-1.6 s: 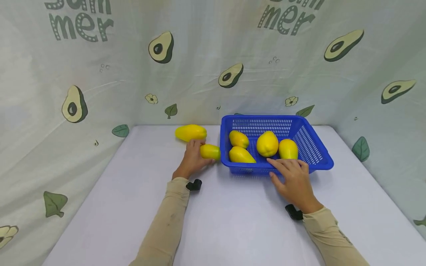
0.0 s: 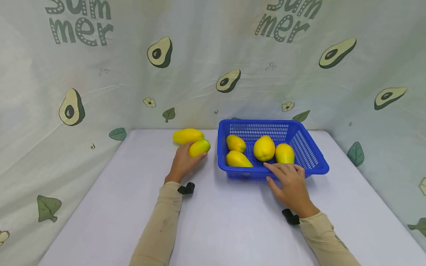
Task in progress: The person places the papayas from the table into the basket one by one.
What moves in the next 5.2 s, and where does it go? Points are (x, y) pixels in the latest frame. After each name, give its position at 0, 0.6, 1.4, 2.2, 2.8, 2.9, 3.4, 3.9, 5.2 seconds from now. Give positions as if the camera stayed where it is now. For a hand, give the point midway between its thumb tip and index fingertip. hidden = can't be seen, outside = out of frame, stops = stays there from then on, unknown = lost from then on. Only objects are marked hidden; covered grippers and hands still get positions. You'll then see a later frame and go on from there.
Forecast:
small yellow papaya with green tip: (199, 149) (198, 143) (200, 144) (203, 137) (210, 129) (212, 129) (219, 128) (226, 126) (246, 132)
left hand: (200, 148) (199, 144) (201, 142) (204, 136) (212, 128) (214, 127) (221, 127) (227, 125) (249, 133)

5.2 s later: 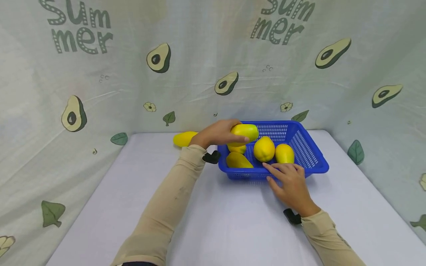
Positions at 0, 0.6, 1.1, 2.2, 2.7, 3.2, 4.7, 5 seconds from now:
small yellow papaya with green tip: (244, 133) (252, 129) (259, 132) (264, 163) stops
left hand: (247, 134) (256, 128) (263, 131) (256, 123) (232, 126) (216, 129) (191, 132) (190, 131)

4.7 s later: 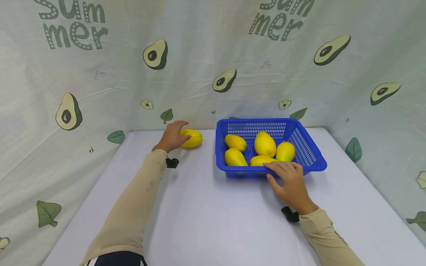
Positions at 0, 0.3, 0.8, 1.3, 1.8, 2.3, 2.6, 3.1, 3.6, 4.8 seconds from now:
large yellow papaya: (188, 138) (188, 138) (189, 138) (189, 137) (189, 135) (185, 131) (187, 130) (185, 130) (184, 129) (197, 117)
left hand: (189, 130) (188, 129) (188, 136) (186, 138) (186, 135) (183, 133) (184, 132) (183, 128) (182, 128) (197, 116)

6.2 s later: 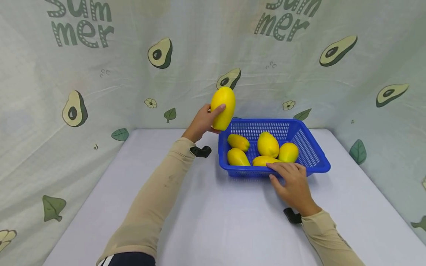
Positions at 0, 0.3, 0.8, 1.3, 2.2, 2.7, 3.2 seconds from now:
large yellow papaya: (222, 108) (229, 110) (244, 113) (249, 113) (254, 112) (258, 122) (255, 145)
left hand: (223, 107) (228, 107) (244, 112) (250, 112) (255, 110) (252, 110) (247, 113)

